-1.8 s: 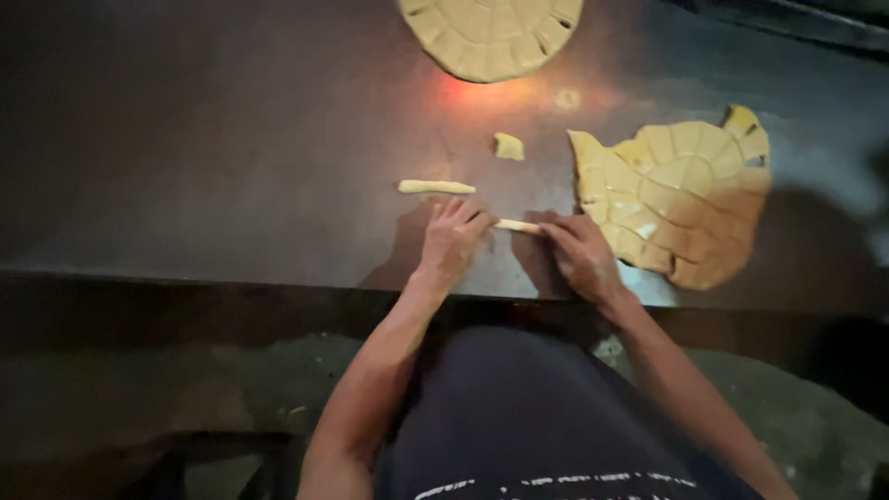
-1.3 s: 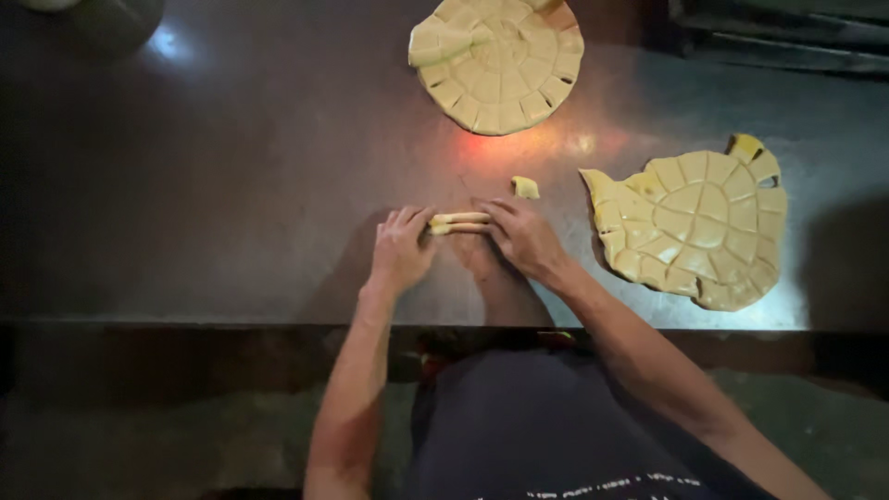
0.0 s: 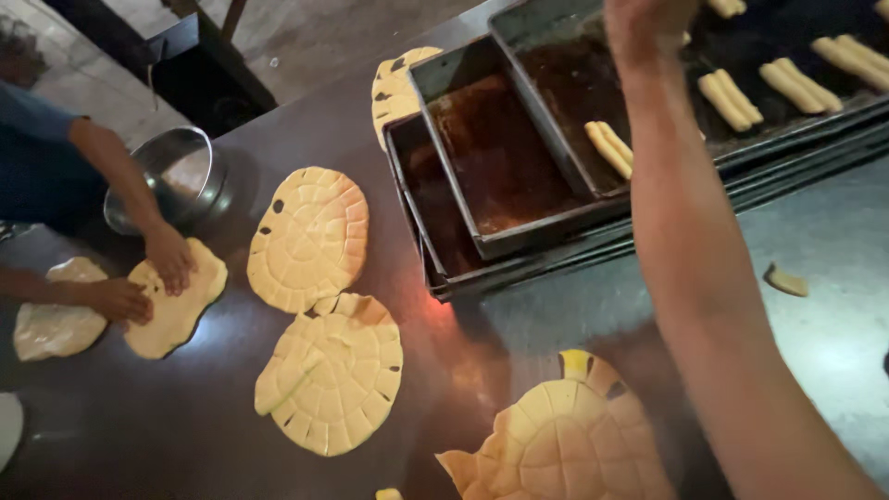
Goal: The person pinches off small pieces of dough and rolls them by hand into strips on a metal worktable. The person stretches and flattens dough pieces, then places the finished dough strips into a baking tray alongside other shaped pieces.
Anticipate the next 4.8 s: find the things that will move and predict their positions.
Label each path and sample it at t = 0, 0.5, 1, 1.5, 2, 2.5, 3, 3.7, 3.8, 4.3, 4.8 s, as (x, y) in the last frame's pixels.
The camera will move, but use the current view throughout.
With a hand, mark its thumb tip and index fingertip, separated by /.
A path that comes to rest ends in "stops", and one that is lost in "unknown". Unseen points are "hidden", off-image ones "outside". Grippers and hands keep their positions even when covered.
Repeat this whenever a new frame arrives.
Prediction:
pale dough piece: hidden hidden (471, 471) outside outside outside outside outside outside outside outside

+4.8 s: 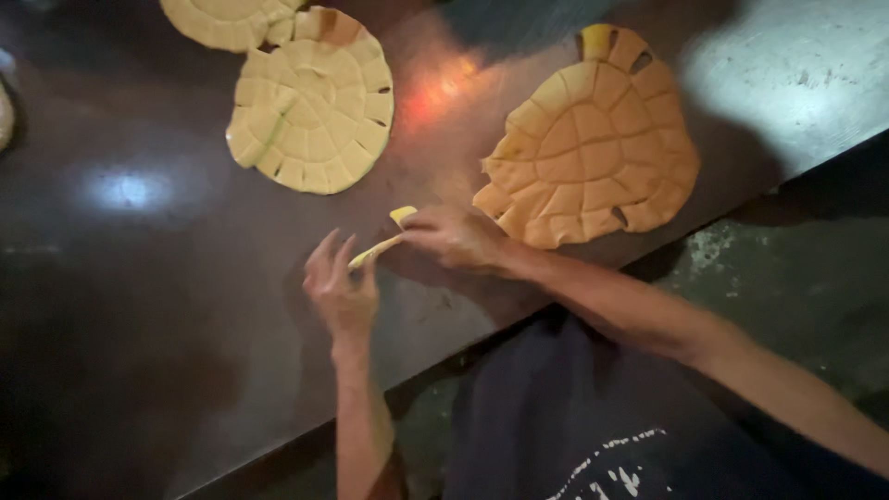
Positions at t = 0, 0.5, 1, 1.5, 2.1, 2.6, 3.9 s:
pale dough piece: (379, 249) (365, 258) (365, 258) (365, 258) (365, 258) (365, 258) (353, 254)
pale dough piece: hidden (505, 215) (393, 245) (400, 270) (460, 271) (466, 276) (374, 252)
left hand: (378, 252)/(362, 236) (501, 221)/(488, 212) (392, 261)/(370, 256) (368, 275)/(366, 268) (462, 283)/(435, 251) (462, 283)/(458, 275) (381, 253)/(361, 235)
right hand: (428, 239)/(404, 233) (522, 206)/(514, 190) (414, 221)/(408, 225) (407, 257)/(412, 252) (472, 255)/(448, 236) (450, 233)/(425, 215) (394, 245)/(368, 230)

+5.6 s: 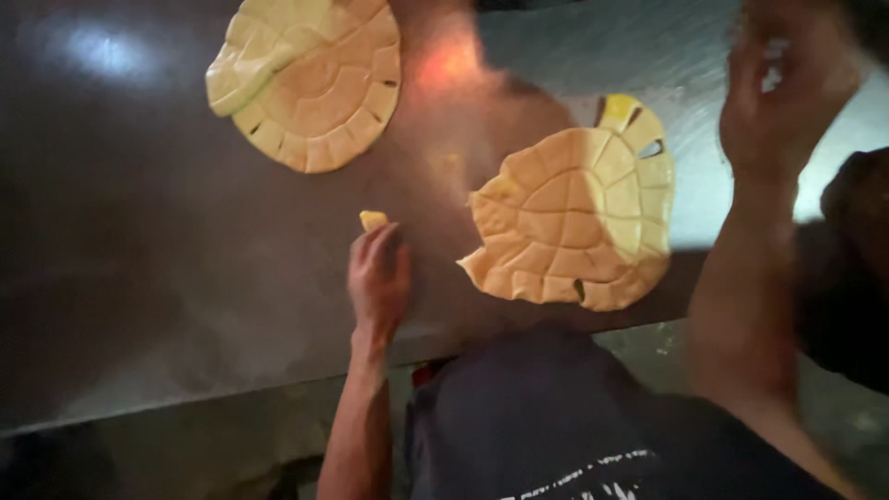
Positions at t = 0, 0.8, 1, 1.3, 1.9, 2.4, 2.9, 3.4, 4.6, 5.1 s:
pale dough piece: hidden (459, 88) (384, 176) (358, 255) (365, 288) (352, 257) (343, 219) (449, 230) hidden hidden
pale dough piece: hidden (708, 91) (776, 33) (644, 68) (445, 120) stops
left hand: (402, 249)/(393, 229) (463, 86)/(447, 74) (376, 175)/(369, 168) (350, 259)/(348, 252) (336, 261)/(363, 263) (336, 244)/(357, 243) (337, 230)/(338, 220) (311, 235)/(313, 212) (404, 293)/(397, 283) (370, 268)/(362, 255)
right hand: (754, 43)/(746, 33) (719, 76)/(738, 67) (757, 27)/(800, 14) (416, 158)/(420, 140) (372, 283)/(367, 273) (377, 241)/(377, 223) (376, 200)/(379, 205) (428, 288)/(438, 245) (374, 245)/(355, 225) (343, 230)/(321, 197)

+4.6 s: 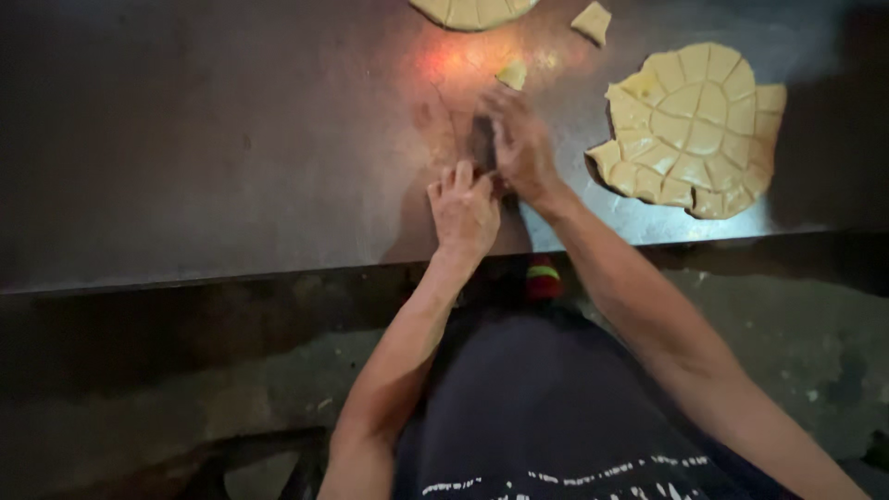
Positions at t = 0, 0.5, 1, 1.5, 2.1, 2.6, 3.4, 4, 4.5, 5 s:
pale dough piece: hidden hidden (446, 89) (452, 85) (452, 85) (452, 85) (452, 85) (452, 85) (452, 85) (421, 88)
pale dough piece: (592, 22) (592, 22) (592, 22) (590, 49) (523, 128) (531, 103) (504, 182) (499, 178) (494, 175) (422, 99)
left hand: (496, 202)/(492, 189) (467, 167)/(465, 150) (412, 113)/(408, 101) (529, 119)/(522, 98) (521, 128)/(522, 124) (532, 175)/(534, 148) (488, 236)/(500, 204) (479, 198)/(476, 187) (454, 178)/(458, 166) (422, 108)/(407, 78)
right hand: (497, 133)/(486, 103) (450, 117)/(443, 69) (492, 101)/(480, 85) (589, 45)/(604, 37) (536, 129)/(534, 131) (580, 118)/(574, 94) (531, 220)/(514, 197) (480, 153)/(472, 106) (527, 177)/(519, 160) (450, 106)/(435, 74)

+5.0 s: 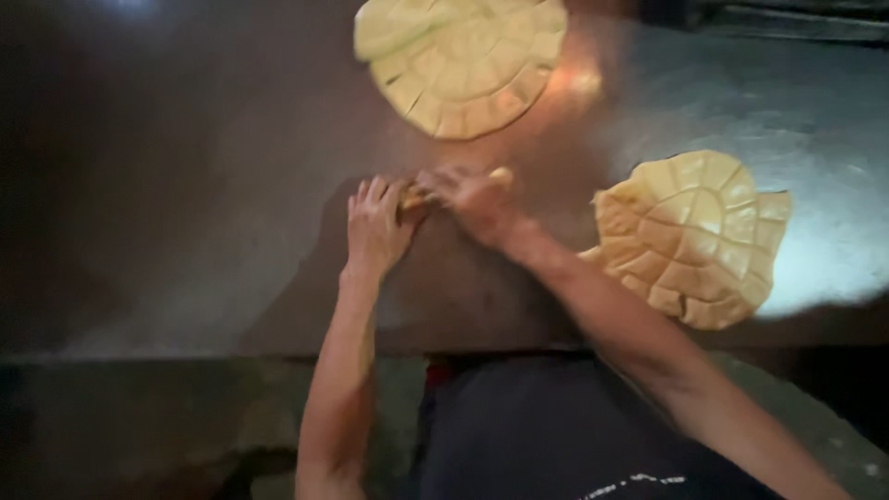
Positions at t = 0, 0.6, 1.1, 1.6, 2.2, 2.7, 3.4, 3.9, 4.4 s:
pale dough piece: (417, 193) outside hidden hidden hidden hidden hidden hidden hidden
pale dough piece: (418, 201) outside hidden hidden hidden hidden hidden hidden hidden
pale dough piece: hidden hidden hidden (597, 263) (483, 260) (493, 290) (461, 262) (468, 271) (462, 265)
left hand: (418, 209)/(405, 183) (440, 226)/(429, 202) (432, 227)/(423, 205) (576, 282)/(575, 256) (463, 250)/(452, 243) (485, 283)/(486, 271) (459, 265)/(433, 232) (483, 310)/(476, 271) (461, 300)/(460, 280)
right hand: (446, 204)/(432, 177) outside unknown

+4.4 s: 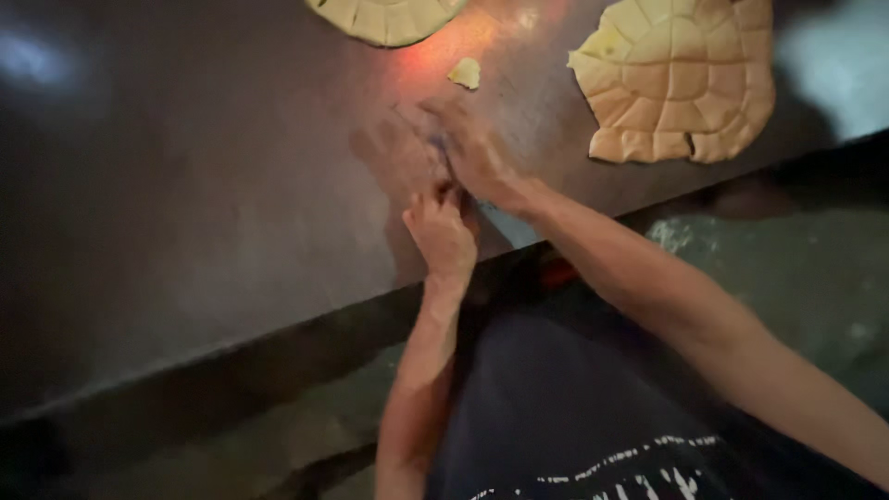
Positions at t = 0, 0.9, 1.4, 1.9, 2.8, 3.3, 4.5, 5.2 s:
pale dough piece: (455, 162) (442, 155) (440, 135) (453, 126) stops
pale dough piece: hidden hidden hidden (605, 156) (535, 150) outside (537, 176) (518, 170)
left hand: (465, 212)/(458, 191) (439, 170)/(427, 162) (406, 161)/(394, 142) (602, 169)/(596, 160) (521, 151)/(524, 149) (496, 100)/(518, 69) (531, 190)/(529, 178) (516, 185)/(518, 167)
right hand: (454, 152)/(435, 118) (402, 136)/(375, 99) (466, 153)/(459, 145) (634, 141)/(631, 126) (532, 148)/(533, 144) (725, 107)/(721, 84) (551, 145)/(543, 122) (519, 153)/(503, 112)

